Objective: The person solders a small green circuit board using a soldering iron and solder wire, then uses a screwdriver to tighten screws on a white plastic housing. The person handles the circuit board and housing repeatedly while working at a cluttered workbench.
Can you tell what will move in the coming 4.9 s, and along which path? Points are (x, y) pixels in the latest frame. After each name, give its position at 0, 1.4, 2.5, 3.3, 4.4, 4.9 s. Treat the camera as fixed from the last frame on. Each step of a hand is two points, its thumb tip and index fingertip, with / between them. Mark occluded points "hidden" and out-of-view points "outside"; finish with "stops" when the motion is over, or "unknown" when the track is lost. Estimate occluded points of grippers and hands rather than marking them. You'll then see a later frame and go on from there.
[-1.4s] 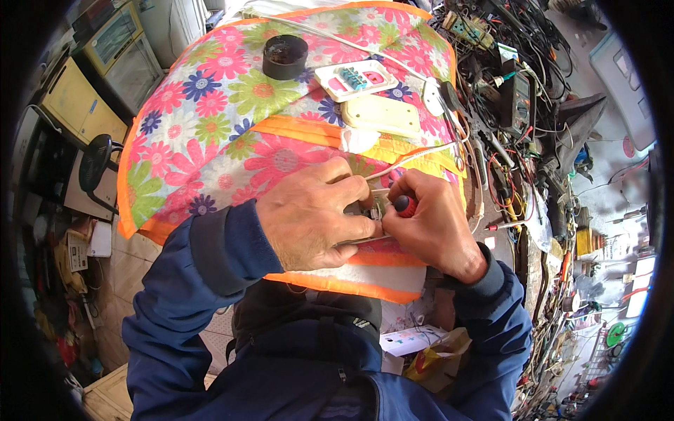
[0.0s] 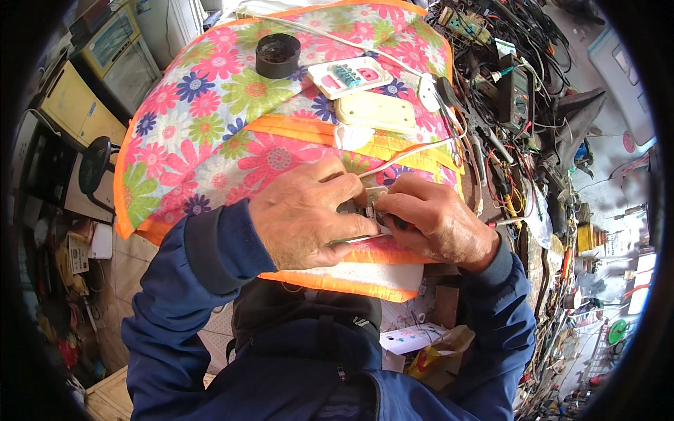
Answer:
red and black screwdriver: (398, 222) (415, 242) hidden (407, 215) stops
white plastic housing with green circuit board: (358, 218) (351, 214) (339, 228) (342, 228) (369, 217) (372, 215)
left hand: (340, 242)/(372, 230) (329, 243)/(374, 218) (359, 212)/(376, 202) (363, 217)/(373, 194) (362, 224)/(364, 203) (361, 218)/(365, 201)
right hand: (394, 228)/(381, 207) (400, 245)/(399, 224) (394, 233)/(394, 220) (394, 225)/(393, 209) (395, 222)/(405, 211) (395, 221)/(402, 208)

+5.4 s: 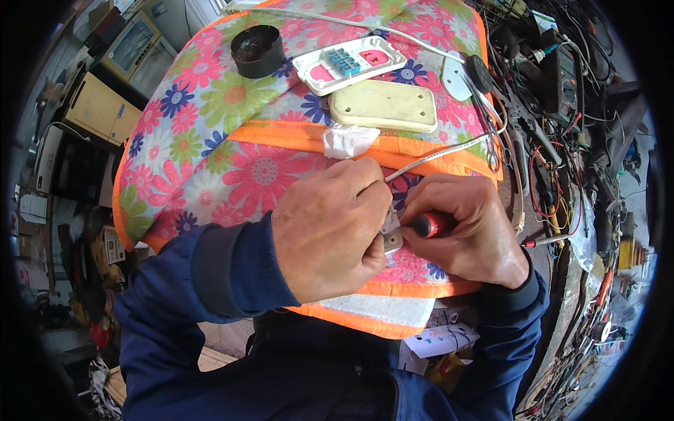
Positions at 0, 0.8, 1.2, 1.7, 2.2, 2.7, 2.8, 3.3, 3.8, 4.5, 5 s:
red and black screwdriver: (430, 225) (425, 220) (425, 215) (422, 203) (419, 206) (417, 199) (418, 199) (413, 198) (405, 188) stops
white plastic housing with green circuit board: (388, 240) (384, 238) (382, 238) (382, 234) (378, 235) (378, 233) (378, 232) (372, 229) (353, 224) stops
left hand: (365, 232)/(372, 213) (364, 233)/(369, 216) (367, 239)/(366, 219) (363, 229)/(374, 209) (363, 234)/(377, 214) (362, 227)/(376, 207) (362, 226)/(377, 204) (359, 225)/(374, 202) (356, 221)/(372, 200) (353, 220)/(363, 198) (361, 222)/(372, 193)
right hand: (412, 238)/(417, 224) (407, 232)/(410, 223) (409, 232)/(411, 220) (404, 220)/(403, 206) (397, 222)/(401, 206) (393, 221)/(397, 201) (394, 219)/(400, 199) (398, 215)/(401, 197) (394, 205)/(401, 186) (393, 206)/(398, 188) (394, 207)/(395, 189)

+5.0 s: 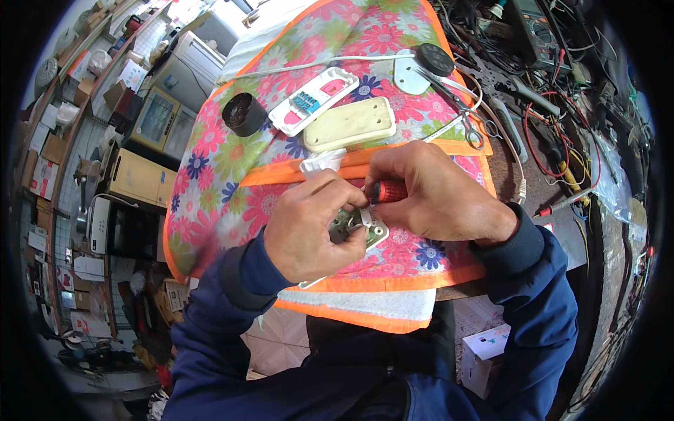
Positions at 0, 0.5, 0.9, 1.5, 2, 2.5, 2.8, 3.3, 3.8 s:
red and black screwdriver: (386, 192) (398, 193) (403, 190) (402, 187) (403, 179) stops
white plastic housing with green circuit board: (345, 232) (348, 237) (353, 236) (377, 226) (350, 242) (344, 247) stops
left hand: (357, 231)/(358, 204) (367, 231)/(364, 204) (364, 232)/(357, 209) (365, 224)/(354, 214) (355, 242)/(356, 213) (346, 235)/(358, 220) (348, 220)/(352, 210) (351, 234)/(350, 221) (350, 234)/(358, 217)

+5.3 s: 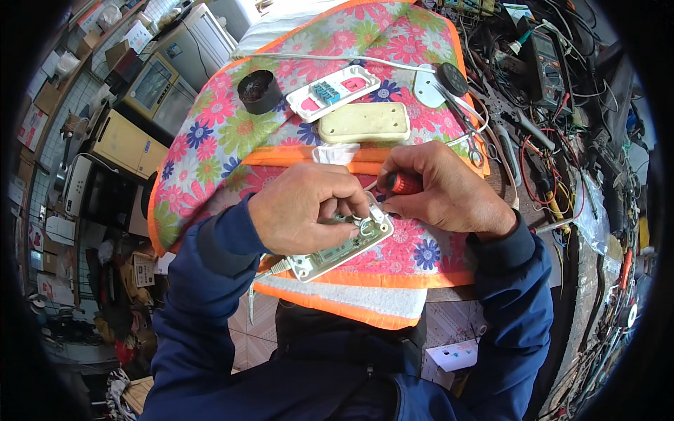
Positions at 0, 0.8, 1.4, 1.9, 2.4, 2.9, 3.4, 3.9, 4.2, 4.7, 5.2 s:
red and black screwdriver: (402, 183) (421, 180) (414, 186) (411, 188) (410, 208) (418, 206) (424, 196) stops
white plastic housing with green circuit board: (338, 242) (346, 247) (346, 248) (366, 231) (364, 231) (349, 238) (343, 238) (343, 239) (345, 240) stops
flat white power cord: hidden (394, 205) (401, 208) (410, 209) (413, 204) (406, 209) (397, 212) (394, 210) (392, 212) hidden hidden
left hand: (351, 237)/(359, 215) (356, 234)/(366, 226) (348, 234)/(371, 225) (348, 238)/(367, 226) (346, 243)/(368, 228) (346, 250)/(371, 225) (358, 244)/(381, 213) (361, 243)/(381, 213) stops
right hand: (391, 206)/(388, 186) (402, 206)/(402, 196) (402, 211)/(400, 197) (398, 212)/(398, 198) (404, 220)/(396, 213) (407, 226)/(400, 215) (410, 220)/(393, 207) (408, 221)/(393, 206) (404, 221)/(388, 208) (411, 219)/(392, 213) (404, 219)/(397, 213)

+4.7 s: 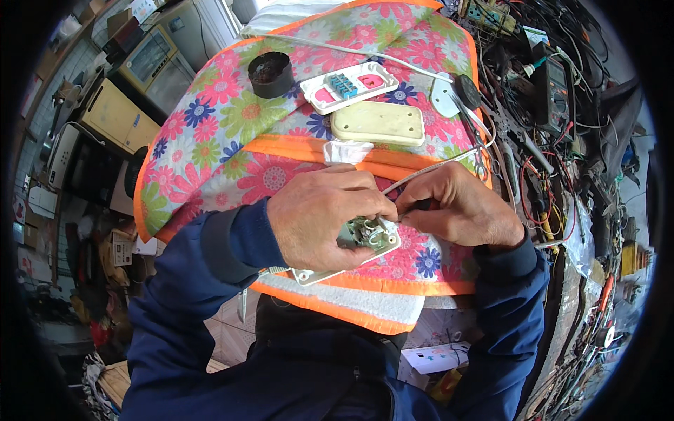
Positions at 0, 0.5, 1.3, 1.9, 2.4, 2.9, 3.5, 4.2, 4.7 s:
red and black screwdriver: (427, 204) (424, 205) (423, 202) (428, 203) (423, 206) (431, 206) (538, 146) (512, 139) (518, 127)
white plastic housing with green circuit board: (352, 242) (352, 243) (352, 245) (351, 246) (349, 258) (349, 254) (336, 244) stops
flat white power cord: hidden hidden hidden (399, 219) (395, 219) (398, 220) (443, 220) stops
left hand: (363, 249)/(387, 217) (362, 250)/(387, 221) (366, 251)/(389, 221) (366, 247)/(384, 227) (368, 237)/(379, 228) (374, 248)/(385, 234) (368, 49)/(367, 45) (411, 35)/(398, 34) (361, 153)/(364, 147)
right hand: (414, 225)/(395, 217) (407, 225)/(399, 217) (410, 223)/(406, 218) (410, 225)/(412, 220) (404, 223)/(404, 216) (406, 222)/(408, 209) (519, 117)/(518, 115) (489, 115)/(488, 128) (548, 115)/(532, 111)

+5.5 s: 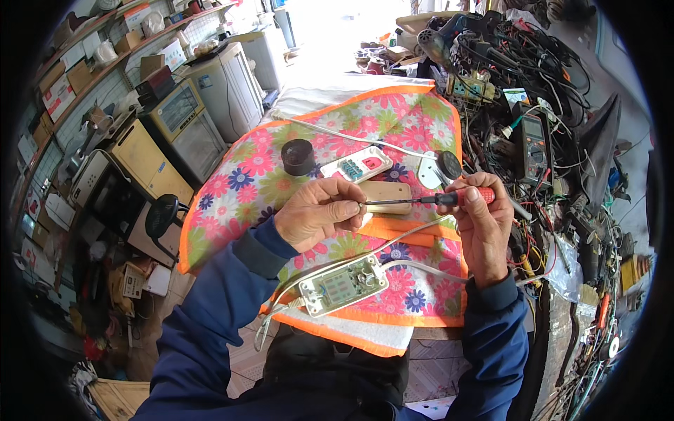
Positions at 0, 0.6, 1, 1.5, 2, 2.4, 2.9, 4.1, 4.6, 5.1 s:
red and black screwdriver: (455, 198) (454, 202) (463, 220) (452, 230) (437, 220) (503, 253) (500, 270) (435, 250) (427, 254) (420, 255)
small metal screw: (363, 204) (367, 211) (381, 243) (388, 268) (381, 263) hidden hidden hidden hidden hidden
left hand: (350, 206)/(361, 198) (358, 214)/(366, 206) (369, 251)/(380, 238) (383, 276)/(386, 263) (375, 273)/(385, 261) (371, 272)/(379, 264) (364, 275)/(374, 268) (380, 275)/(385, 270) stops
right hand: (470, 189)/(469, 181) (463, 198)/(470, 183) (468, 206)/(481, 181) (439, 221)/(451, 195) (430, 201)/(445, 176) (523, 239)/(522, 236) (518, 260)/(518, 256) (428, 231)/(443, 208) (423, 241)/(435, 223) (419, 239)/(430, 226)

